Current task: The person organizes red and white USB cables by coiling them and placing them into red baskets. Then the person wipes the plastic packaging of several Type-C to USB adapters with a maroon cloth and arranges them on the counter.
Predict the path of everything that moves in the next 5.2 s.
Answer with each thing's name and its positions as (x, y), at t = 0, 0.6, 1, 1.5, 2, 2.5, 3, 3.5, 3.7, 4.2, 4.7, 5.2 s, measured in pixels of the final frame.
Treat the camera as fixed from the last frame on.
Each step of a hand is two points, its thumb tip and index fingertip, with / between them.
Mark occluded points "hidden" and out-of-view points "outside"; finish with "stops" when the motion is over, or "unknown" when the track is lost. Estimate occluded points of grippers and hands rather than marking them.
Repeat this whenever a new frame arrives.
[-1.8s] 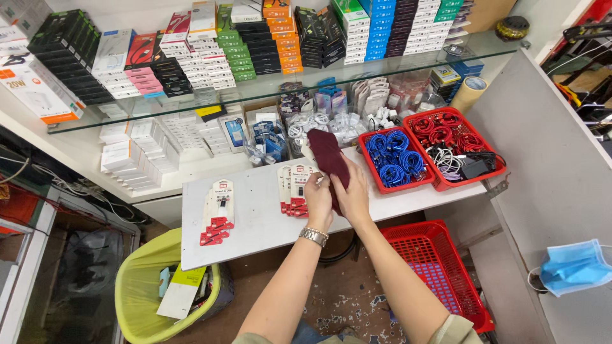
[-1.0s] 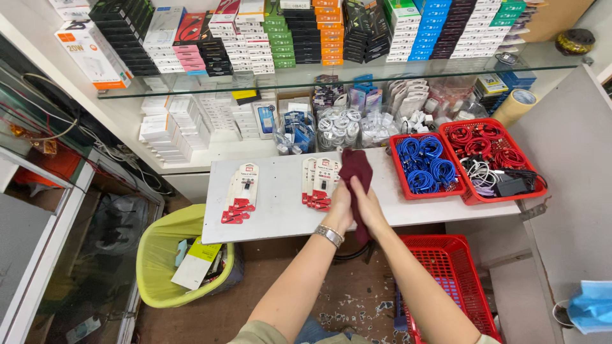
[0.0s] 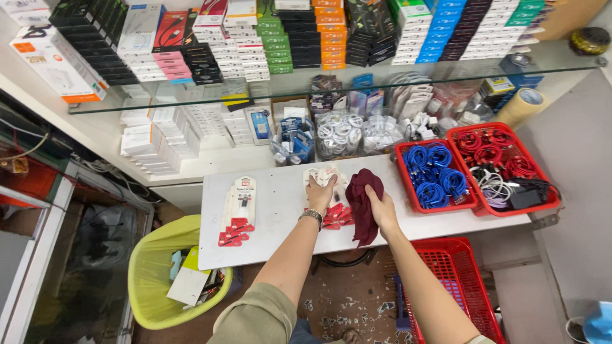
maroon cloth: (363, 201) (295, 188) (294, 170) (358, 171) (368, 198) (358, 215) (383, 207) (346, 197) (322, 189) (301, 194) (340, 165) (409, 162)
white and red adapter package: (242, 204) (237, 201) (275, 165) (315, 179) (348, 185) (325, 181) (318, 172) (308, 191) hidden hidden hidden hidden
white and red adapter package: hidden hidden (237, 210) (237, 210) (237, 210) (237, 210) (237, 210) (237, 210) (237, 210) (236, 209) (320, 177) (371, 194)
left hand: (335, 179)/(308, 176) (261, 220)/(234, 199) (288, 196)/(265, 166) (314, 209)/(305, 159) (350, 212)/(328, 168) (314, 170)/(320, 170) (312, 167)/(317, 168) (317, 187)/(308, 178) (270, 198)/(257, 192) (245, 225)/(228, 216) (322, 196)/(326, 184) (352, 207)/(356, 194)
right hand: (368, 187)/(365, 190) (296, 171)/(297, 176) (289, 174)/(293, 165) (354, 164)/(364, 153) (372, 187)/(373, 176) (354, 213)/(355, 198) (379, 202)/(389, 191) (343, 192)/(348, 184) (318, 181)/(322, 176) (297, 183)/(300, 182) (337, 164)/(343, 157) (404, 160)/(406, 155)

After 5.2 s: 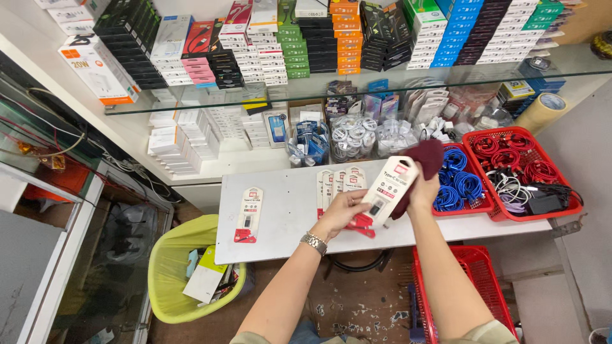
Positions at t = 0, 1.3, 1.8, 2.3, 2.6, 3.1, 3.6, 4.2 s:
maroon cloth: (423, 164) (404, 182) (404, 160) (379, 192) (399, 177) (363, 195) (377, 207) (314, 198)
white and red adapter package: (384, 195) (381, 192) (388, 186) (351, 160) (377, 188) (335, 159) (353, 190) (350, 188)
left hand: (366, 209)/(369, 196) (363, 164)/(364, 164) (388, 174)/(391, 171) (335, 145)/(348, 142) (365, 169)/(366, 166) (352, 167)/(342, 161) (357, 198)/(348, 195) (265, 223)/(240, 219)
right hand: (417, 162)/(419, 157) (391, 188)/(390, 176) (399, 159)/(403, 148) (378, 203)/(386, 184) (389, 176)/(393, 165) (362, 205)/(364, 191) (371, 198)/(373, 196) (310, 185)/(313, 185)

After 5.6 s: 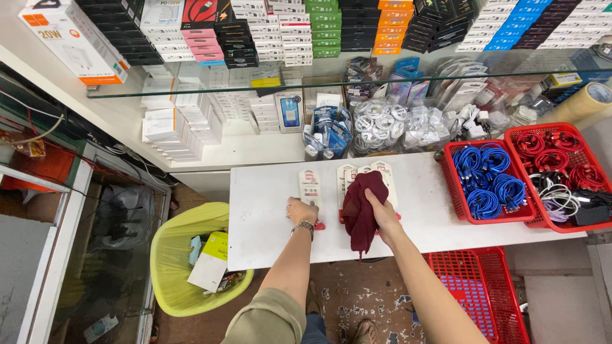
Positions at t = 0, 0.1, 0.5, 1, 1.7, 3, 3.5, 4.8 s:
maroon cloth: (362, 206) (360, 204) (421, 169) (456, 177) (403, 205) (432, 166) (422, 177) (312, 222)
white and red adapter package: (310, 196) (317, 189) (387, 194) (421, 217) (393, 173) (442, 166) (413, 169) (375, 196)
left hand: (316, 206)/(295, 200) (323, 203)/(314, 197) (374, 212)/(375, 191) (398, 226)/(398, 194) (360, 146)/(358, 156) (423, 161)/(427, 160) (397, 157)/(385, 150) (279, 217)/(280, 216)
right hand: (368, 191)/(365, 195) (366, 189)/(358, 196) (416, 157)/(440, 158) (455, 165)/(461, 159) (404, 202)/(399, 190) (425, 165)/(430, 150) (407, 180)/(404, 167) (310, 224)/(323, 193)

